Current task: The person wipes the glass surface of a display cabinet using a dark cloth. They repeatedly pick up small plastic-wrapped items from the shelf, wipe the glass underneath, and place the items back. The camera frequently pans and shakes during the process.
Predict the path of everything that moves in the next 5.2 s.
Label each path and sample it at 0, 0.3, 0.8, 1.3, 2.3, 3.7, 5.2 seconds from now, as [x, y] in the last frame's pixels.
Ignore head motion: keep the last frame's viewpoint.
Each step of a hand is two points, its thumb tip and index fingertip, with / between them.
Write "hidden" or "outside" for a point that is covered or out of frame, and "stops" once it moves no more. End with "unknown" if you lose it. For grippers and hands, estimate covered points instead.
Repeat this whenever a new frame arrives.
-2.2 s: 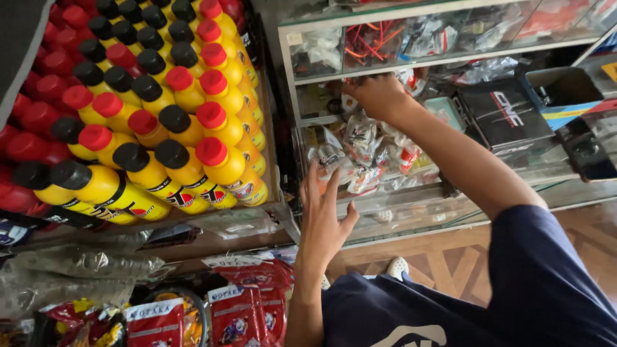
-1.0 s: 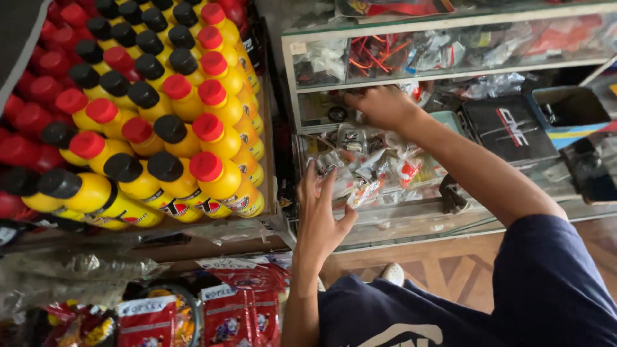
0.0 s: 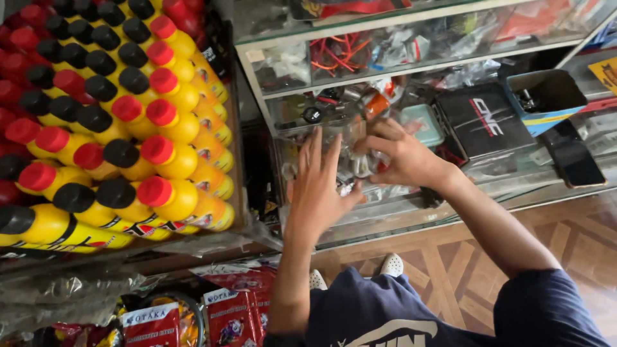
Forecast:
dark wiping cloth: [431, 198] [431, 198] [426, 172] [403, 158] [345, 164] [457, 159] [380, 203]
clear packet of small metal parts: [331, 148] [344, 137] [343, 137] [317, 124] [325, 118] [458, 152] [386, 160]
left hand: [356, 188]/[338, 137] [361, 178]/[345, 139] [341, 159]/[337, 129] [315, 136]/[308, 124] [327, 146]/[321, 122] [442, 170]/[458, 153] [367, 144]/[387, 145]
right hand: [365, 182]/[362, 151] [437, 144]/[439, 110] [415, 195]/[414, 171] [407, 172]/[410, 150] [346, 174]/[339, 130] [413, 223]/[426, 163] [385, 234]/[385, 183]

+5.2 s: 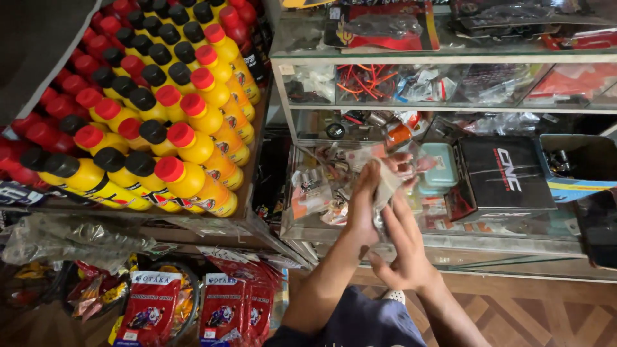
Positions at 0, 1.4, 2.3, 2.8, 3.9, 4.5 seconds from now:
dark wiping cloth: [381, 226] [411, 208] [409, 172] hidden hidden [365, 194]
clear packet of small metal parts: [386, 185] [358, 116] [352, 116] stops
left hand: [373, 166]/[394, 172] [353, 85]/[348, 79] [332, 132]/[332, 114] [329, 161]/[328, 148] [353, 192]/[355, 165] [355, 172]/[368, 160]
right hand: [374, 257]/[383, 208] [414, 206]/[405, 191] [392, 174]/[403, 154] [389, 161]/[389, 161] [337, 213]/[345, 164] [352, 243]/[367, 186]

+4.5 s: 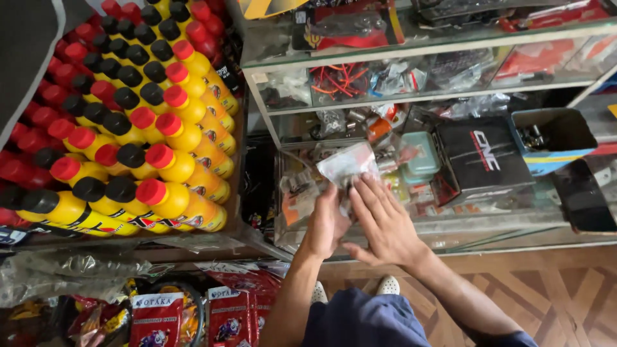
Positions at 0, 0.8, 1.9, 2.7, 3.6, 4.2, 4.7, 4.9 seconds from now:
dark wiping cloth: [349, 198] [354, 181] hidden hidden [378, 180] [360, 179] [346, 195] [373, 216]
white and orange parts packet: [348, 166] [338, 147] [333, 156] [365, 160] [342, 160] [354, 181] [322, 167] [313, 164]
left hand: [337, 177]/[349, 164] [341, 168]/[334, 148] [314, 178]/[337, 174] [349, 188]/[373, 167] [353, 185]/[355, 169] [378, 197]/[348, 150] [311, 170]/[341, 151] [314, 157]/[326, 156]
right hand: [343, 247]/[350, 190] [346, 213]/[365, 166] [322, 250]/[326, 187] [356, 221]/[371, 164] [376, 214]/[379, 185] [364, 229]/[365, 178] [355, 223]/[348, 206] [381, 212]/[368, 198]

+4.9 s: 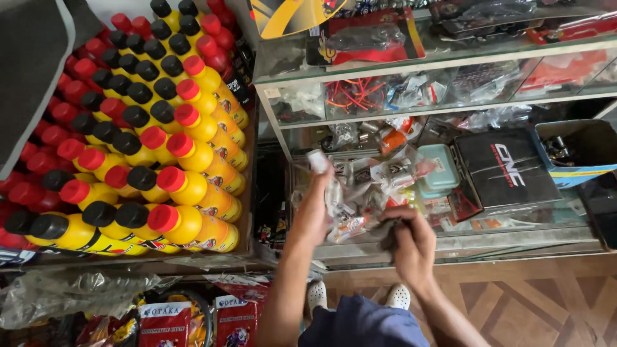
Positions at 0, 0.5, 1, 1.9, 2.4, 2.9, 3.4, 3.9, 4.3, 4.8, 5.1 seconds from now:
dark wiping cloth: [390, 233] [376, 182] [334, 161] hidden hidden [360, 188] [353, 203] [356, 193] [355, 182] [381, 193] [407, 210]
white and orange parts packet: [326, 178] [355, 163] [315, 142] [309, 134] [307, 130] stops
clear parts packet with red and white label: hidden hidden hidden hidden [324, 168] [334, 185] [343, 196] [347, 182] [358, 184] [355, 192] [385, 196]
left hand: [328, 172]/[339, 170] [342, 191]/[312, 158] [311, 227]/[289, 193] [304, 243]/[292, 212] [327, 236]/[321, 211] [314, 188]/[327, 178] [337, 193]/[348, 182] [333, 178]/[352, 168] [334, 187]/[354, 174] [339, 189]/[345, 178] [374, 188]/[376, 179]
right hand: [399, 229]/[385, 215] [356, 187]/[354, 173] [311, 149]/[326, 142] [317, 129]/[319, 129] [328, 191]/[335, 158] [350, 216]/[333, 167] [348, 212]/[339, 176] [357, 248]/[351, 204] [355, 253]/[350, 207] [397, 227]/[388, 213] [403, 235]/[404, 196]

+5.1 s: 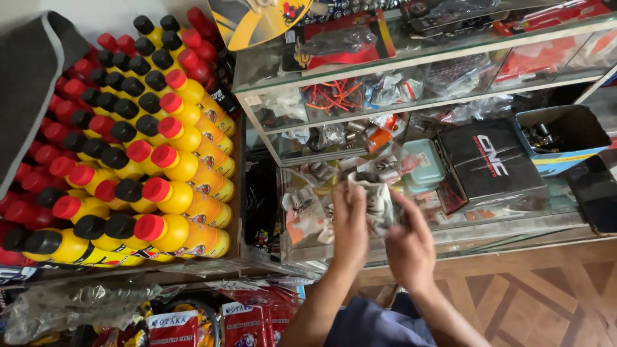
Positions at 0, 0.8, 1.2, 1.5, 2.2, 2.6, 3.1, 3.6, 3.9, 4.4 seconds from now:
dark wiping cloth: [393, 210] [338, 200] [322, 209] [321, 203] [294, 232] [244, 261] [298, 223] [364, 177] [356, 211] [370, 221]
clear parts packet with red and white label: [371, 198] [326, 212] [309, 214] [314, 214] [274, 278] [269, 299] [310, 243] [351, 186] [342, 174] [366, 186]
left hand: [358, 191]/[362, 182] [307, 208]/[327, 183] [296, 214]/[310, 186] [301, 216]/[313, 187] [260, 296]/[257, 260] [255, 305]/[247, 283] [324, 206]/[327, 186] [340, 173]/[356, 157] [330, 173]/[335, 146] [361, 183]/[368, 173]
right hand: [391, 236]/[390, 197] [352, 267]/[340, 221] [337, 277]/[325, 229] [334, 277]/[322, 227] [315, 252]/[282, 227] [305, 300]/[263, 271] [353, 264]/[331, 210] [352, 256]/[359, 202] [338, 264]/[347, 212] [379, 222]/[383, 190]

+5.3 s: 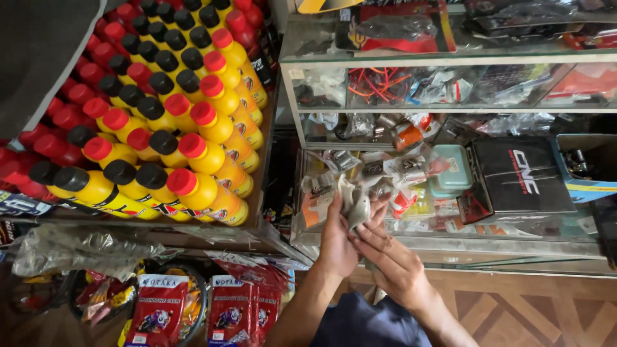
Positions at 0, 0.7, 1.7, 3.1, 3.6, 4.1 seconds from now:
dark wiping cloth: [359, 231] [379, 211] [406, 219] [328, 128] [333, 128] [334, 132]
clear parts packet with red and white label: [357, 202] [350, 201] [359, 198] [309, 124] stops
left hand: [335, 196]/[374, 195] [330, 177]/[342, 186] [357, 195]/[356, 202] unknown
right hand: [369, 260]/[357, 240] [358, 209]/[364, 185] [429, 207]/[406, 213] [325, 119]/[327, 121] [332, 136]/[337, 124] [352, 156]/[334, 138]

